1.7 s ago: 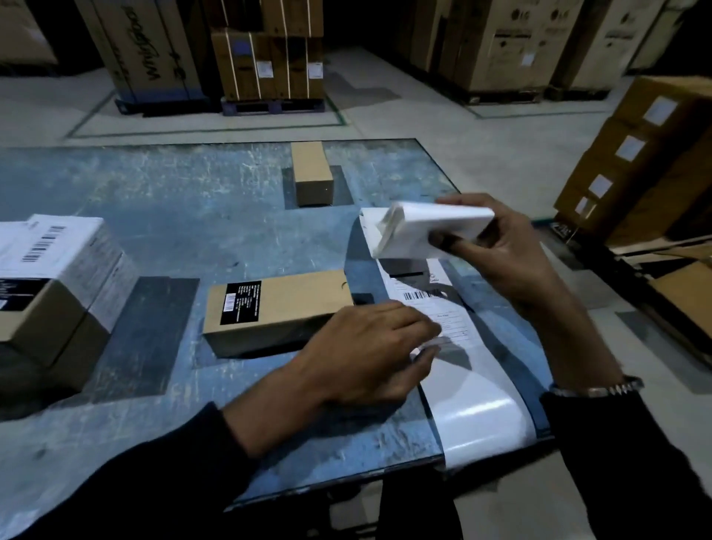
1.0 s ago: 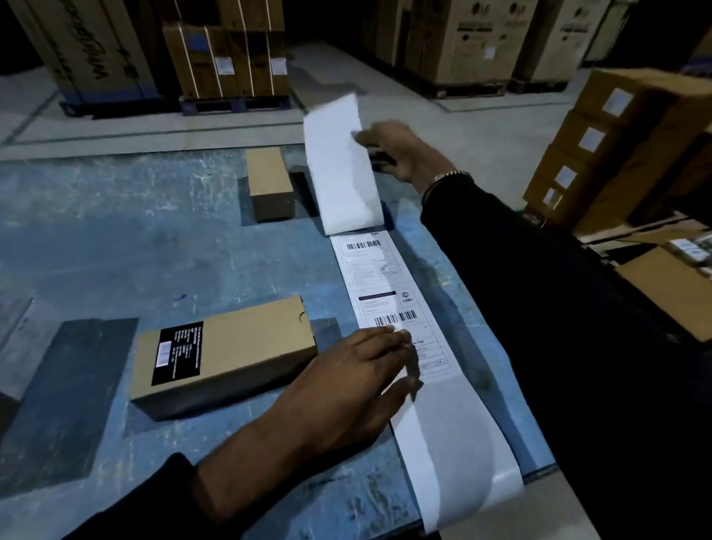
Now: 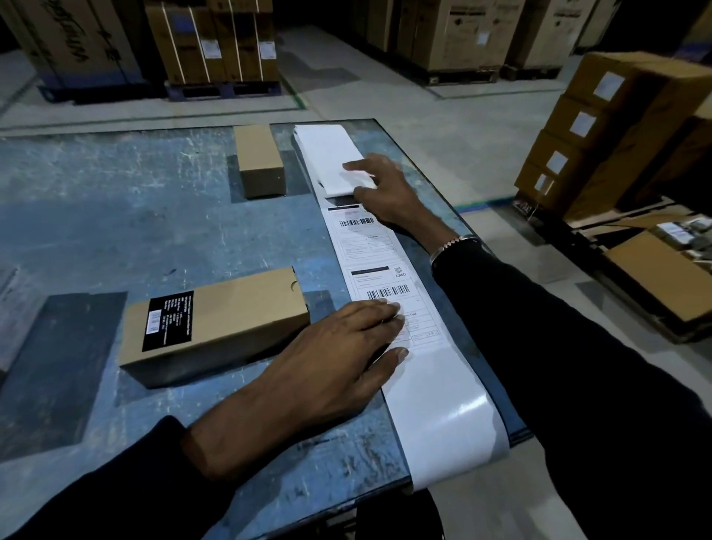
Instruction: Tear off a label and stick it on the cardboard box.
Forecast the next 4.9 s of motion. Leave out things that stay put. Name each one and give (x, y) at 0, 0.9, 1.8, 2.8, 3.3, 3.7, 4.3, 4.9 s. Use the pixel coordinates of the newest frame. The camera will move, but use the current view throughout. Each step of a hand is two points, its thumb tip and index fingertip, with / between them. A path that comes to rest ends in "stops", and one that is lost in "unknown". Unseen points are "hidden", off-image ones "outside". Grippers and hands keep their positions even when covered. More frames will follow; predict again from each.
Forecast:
long white folded strip of shipping labels: (360, 230) (367, 261) (371, 286) (390, 328) (385, 328) (385, 345) (389, 322) (392, 316)
white barcode shipping label: (400, 305) (397, 324) (408, 345) (424, 392) (424, 390) (420, 387) (417, 384) (429, 376)
left hand: (400, 348)/(399, 315) (413, 402)/(387, 342) (423, 449)/(382, 412) (411, 511)/(425, 502) (417, 511)/(423, 493) (410, 530)/(410, 508) (422, 485)/(419, 473) (427, 471)/(418, 451)
right hand: (359, 198)/(346, 175) (419, 380)/(408, 344) (414, 421)/(402, 376) (430, 499)/(423, 474) (427, 461)/(431, 465) (432, 436)/(431, 436) (435, 390)/(430, 387) (460, 352)/(464, 355)

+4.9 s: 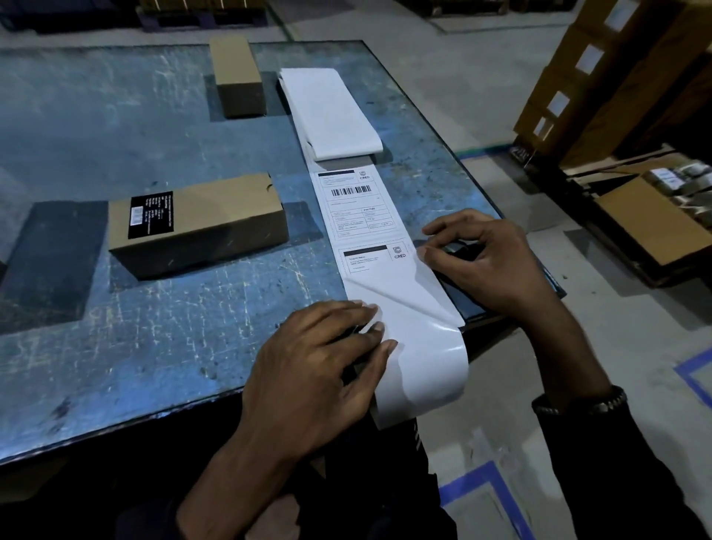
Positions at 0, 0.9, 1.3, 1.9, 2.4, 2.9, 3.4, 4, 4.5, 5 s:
long white folded strip of shipping labels: (355, 204) (361, 193) (363, 195) (361, 188) (302, 130) stops
white barcode shipping label: (398, 281) (424, 217) (432, 202) (451, 48) (254, 142) (170, 154) (216, 171) (221, 177) (221, 181) (225, 193)
left hand: (385, 342)/(379, 328) (396, 323)/(379, 265) (413, 326)/(376, 245) (415, 307)/(385, 234) (129, 72)/(208, 142) (122, 75)/(143, 99) (146, 110)/(163, 131) (157, 133)/(176, 150) (154, 140)/(175, 150) (165, 149)/(179, 158)
right hand: (425, 253)/(428, 253) (465, 169)/(459, 170) (468, 149)/(464, 152) (478, 33)/(478, 42) (225, 104)/(241, 113) (125, 179)/(132, 116) (179, 230)/(194, 94) (250, 168)/(263, 142) (252, 190)/(264, 151) (262, 204)/(270, 173)

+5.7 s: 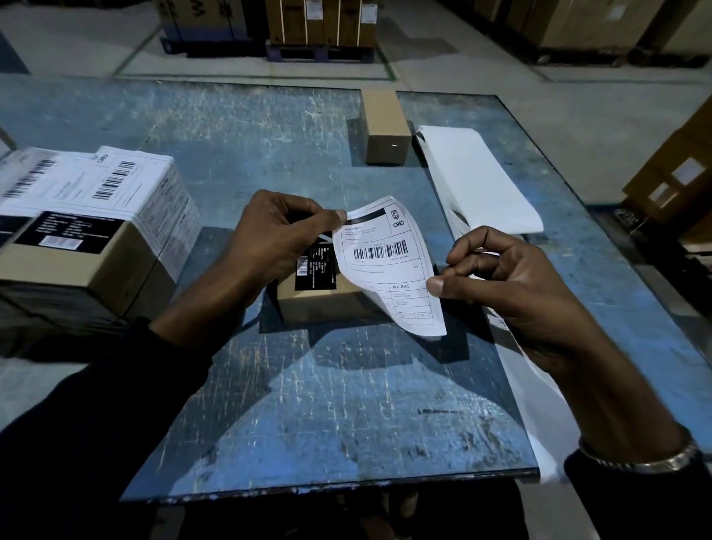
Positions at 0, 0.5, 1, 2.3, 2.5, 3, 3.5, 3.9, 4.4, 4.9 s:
white barcode shipping label: (389, 265) (388, 267) (391, 267) (388, 275) (387, 274) (387, 274) (389, 276) (390, 279) (388, 281) (383, 277)
left hand: (340, 216)/(340, 229) (341, 220)/(339, 232) (339, 222)/(339, 237) (354, 260)/(352, 256) (345, 251)/(350, 256) (333, 238)/(348, 257) (348, 240)/(355, 264) (339, 307)/(355, 256) (320, 333)/(353, 290) (330, 339)/(335, 251)
right hand: (434, 292)/(453, 267) (429, 295)/(451, 270) (436, 286)/(455, 273) (401, 257)/(406, 242) (435, 233)/(412, 259) (428, 225)/(412, 261) (412, 232)/(400, 251) (409, 218)/(405, 268) (389, 219)/(405, 280) (411, 236)/(419, 194)

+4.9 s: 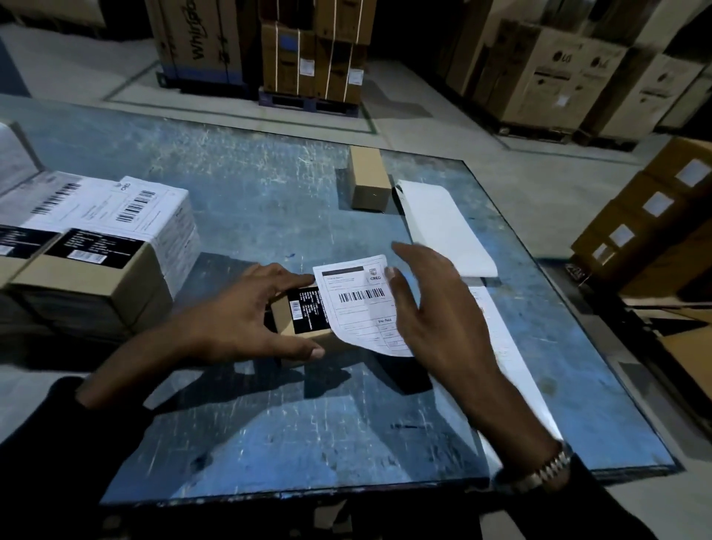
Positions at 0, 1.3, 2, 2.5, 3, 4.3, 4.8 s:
white barcode shipping label: (365, 305) (353, 291) (344, 301) (361, 292) (361, 305) (340, 227) (343, 232)
small cardboard box with black sticker: (343, 315) (336, 314) (331, 313) (336, 313) (336, 309) (324, 206) (326, 210)
left hand: (317, 356)/(323, 281) (316, 347)/(313, 320) (308, 345)/(308, 316) (307, 340)/(306, 314) (314, 350)/(300, 278) (329, 184)/(255, 142) (340, 186)/(272, 157)
right hand: (390, 271)/(398, 238) (306, 321)/(315, 276) (305, 339)/(326, 270) (282, 327)/(310, 271) (386, 241)/(366, 265) (344, 181)/(370, 171) (357, 181)/(375, 174)

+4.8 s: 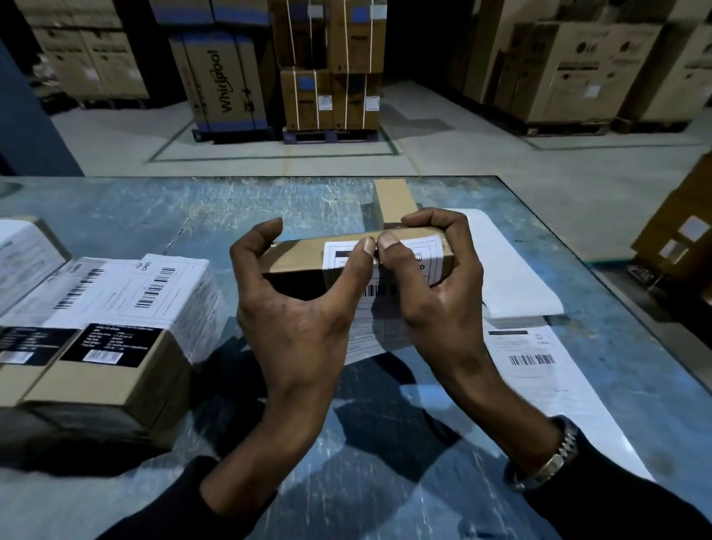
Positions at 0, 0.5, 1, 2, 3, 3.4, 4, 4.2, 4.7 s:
white barcode shipping label: (376, 298) (373, 306) (371, 306) (370, 307) (398, 295) (412, 292) (386, 297) (385, 282) (387, 291)
small cardboard box with black sticker: (354, 271) (350, 274) (350, 275) (341, 274) (379, 271) (389, 298) (386, 324) (377, 333) (373, 337)
left hand: (368, 249)/(289, 222) (331, 246)/(275, 231) (354, 247)/(285, 229) (335, 243)/(266, 218) (360, 274)/(341, 229) (367, 337)/(365, 268) (365, 352)/(372, 297) (361, 345)/(364, 303) (363, 350)/(362, 315)
right hand: (387, 239)/(407, 225) (424, 247)/(403, 235) (381, 251)/(394, 242) (403, 227)/(385, 236) (446, 213)/(401, 247) (428, 247)/(410, 265) (442, 367)/(398, 294) (439, 356)/(407, 311) (427, 360)/(393, 305)

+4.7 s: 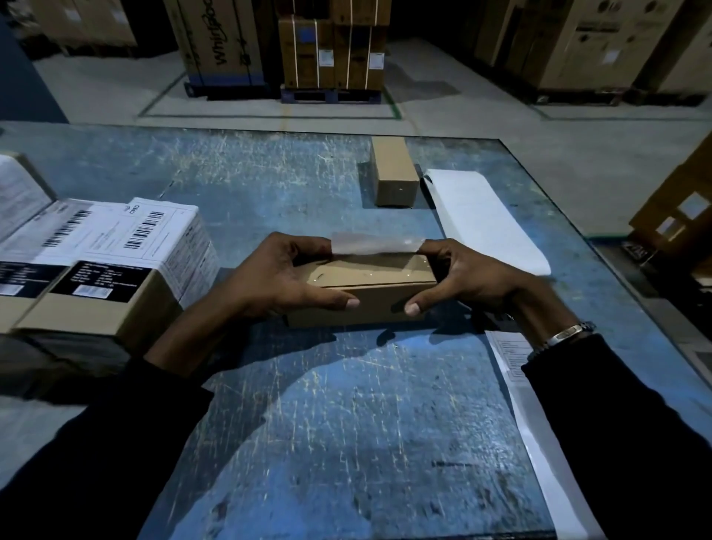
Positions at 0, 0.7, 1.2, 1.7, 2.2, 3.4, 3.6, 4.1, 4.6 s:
white barcode shipping label: (377, 244) (378, 270) (376, 270) (386, 268) (384, 264) (377, 263) stops
left hand: (350, 299)/(351, 266) (347, 305)/(347, 258) (352, 301)/(347, 249) (357, 297)/(359, 263) (357, 292)/(363, 273) (356, 272)/(355, 241) (355, 269)/(354, 242) (356, 265)/(355, 245) (376, 280)/(353, 254)
right hand: (412, 312)/(382, 259) (412, 310)/(391, 274) (397, 315)/(367, 251) (409, 311)/(378, 265) (398, 315)/(372, 262) (379, 287)/(376, 255) (395, 287)/(379, 251) (421, 288)/(394, 253) (411, 290)/(386, 258)

